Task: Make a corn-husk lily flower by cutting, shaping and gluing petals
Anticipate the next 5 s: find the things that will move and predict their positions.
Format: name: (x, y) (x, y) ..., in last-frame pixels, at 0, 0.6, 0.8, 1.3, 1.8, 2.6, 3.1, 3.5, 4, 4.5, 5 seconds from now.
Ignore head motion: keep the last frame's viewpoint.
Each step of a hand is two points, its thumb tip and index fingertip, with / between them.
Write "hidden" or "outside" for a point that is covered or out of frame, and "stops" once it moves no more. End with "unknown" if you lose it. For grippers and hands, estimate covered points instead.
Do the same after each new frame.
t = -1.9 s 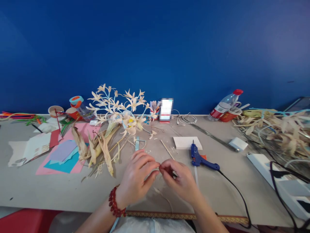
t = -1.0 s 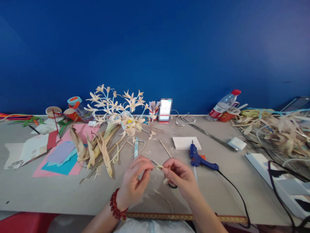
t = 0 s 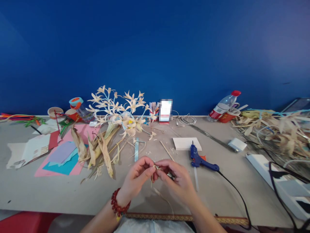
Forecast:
thin corn-husk strip: (155, 170) (154, 171) (155, 171) (156, 167) (155, 163) (155, 167) (155, 169) (156, 169) (154, 166) stops
right hand: (159, 171)/(155, 167) (161, 170)/(159, 173) (160, 169)/(159, 172) (163, 168)/(162, 164) (160, 170)/(155, 166) (160, 167)/(156, 165) (160, 168)/(157, 170) (160, 169)/(158, 171) (160, 170)/(154, 168) stops

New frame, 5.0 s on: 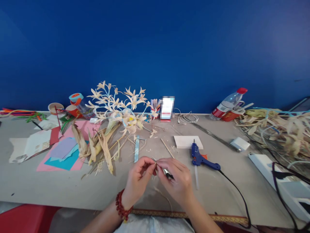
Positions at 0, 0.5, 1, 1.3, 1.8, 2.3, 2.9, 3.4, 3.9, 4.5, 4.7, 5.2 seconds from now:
left hand: (154, 165)/(155, 167) (152, 164)/(156, 163) (152, 167)/(158, 166) (152, 169)/(158, 167) (144, 161)/(149, 158) (151, 167)/(156, 162) (155, 169)/(158, 166) (154, 170)/(161, 167) (152, 168)/(155, 167) (149, 165)/(153, 165) (150, 166)/(153, 166) (151, 168)/(154, 168)
right hand: (160, 166)/(157, 167) (163, 170)/(161, 171) (164, 171)/(164, 168) (158, 168)/(161, 165) (171, 170)/(169, 169) (159, 165)/(156, 167) (161, 168)/(158, 171) (162, 168)/(160, 172) (162, 169)/(160, 173) (165, 169)/(163, 174) (161, 173)/(159, 169) (159, 172)/(156, 172)

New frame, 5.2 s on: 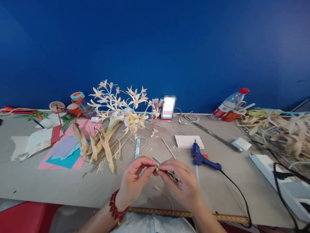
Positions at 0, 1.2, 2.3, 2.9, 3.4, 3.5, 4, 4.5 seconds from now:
left hand: (153, 167)/(156, 167) (155, 175)/(163, 170) (152, 169)/(156, 168) (155, 172)/(160, 170) (157, 173)/(161, 170) (156, 171)/(161, 171) (157, 173)/(163, 168) (156, 174)/(160, 166)
right hand: (161, 171)/(158, 171) (159, 174)/(164, 177) (166, 174)/(157, 174) (165, 175)/(160, 176) (162, 175)/(162, 178) (162, 174)/(162, 178) (163, 172)/(163, 176) (164, 172)/(164, 176)

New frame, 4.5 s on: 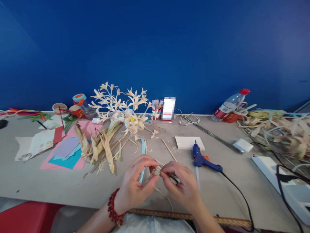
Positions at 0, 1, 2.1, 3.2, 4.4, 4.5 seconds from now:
left hand: (155, 175)/(159, 167) (153, 169)/(157, 169) (155, 168)/(158, 171) (157, 172)/(161, 173) (154, 172)/(158, 171) (154, 170)/(157, 171)

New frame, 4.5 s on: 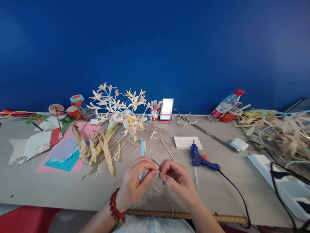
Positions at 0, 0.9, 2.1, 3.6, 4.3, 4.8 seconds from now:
thin corn-husk strip: (159, 172) (159, 172) (158, 171) (154, 166) (152, 165) (150, 162)
left hand: (154, 171)/(157, 171) (157, 174)/(160, 171) (158, 171)/(157, 172) (154, 162)/(153, 165) (151, 161)/(151, 164) (149, 159)/(148, 163)
right hand: (161, 175)/(164, 179) (162, 171)/(162, 176) (161, 174)/(158, 172) (176, 130)/(176, 128) (186, 126)/(186, 124) (208, 166)/(202, 155)

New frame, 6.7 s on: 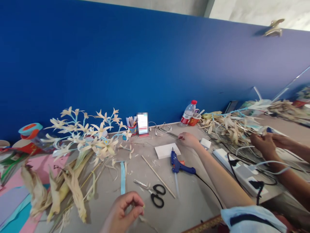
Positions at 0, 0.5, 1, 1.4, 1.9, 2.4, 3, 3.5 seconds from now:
thin corn-husk strip: (143, 210) (144, 207) (138, 202) (139, 202) (137, 192) (136, 196) (134, 195) (136, 201)
thin floral wire: hidden hidden hidden (173, 135) (155, 190) (140, 198) (136, 201) (139, 207)
left hand: (143, 205)/(142, 209) (143, 203)/(142, 207) (136, 199)/(136, 202) (138, 198)/(137, 201) (134, 191)/(135, 188) (133, 195)/(136, 196) (130, 195)/(135, 200) (134, 197)/(135, 202)
right hand: (179, 140)/(178, 137) (174, 134)/(173, 131) (166, 131)/(165, 128) (165, 127)/(166, 129) (149, 186)/(152, 185) (136, 199)/(140, 201) (134, 200)/(139, 205) (140, 201)/(142, 205)

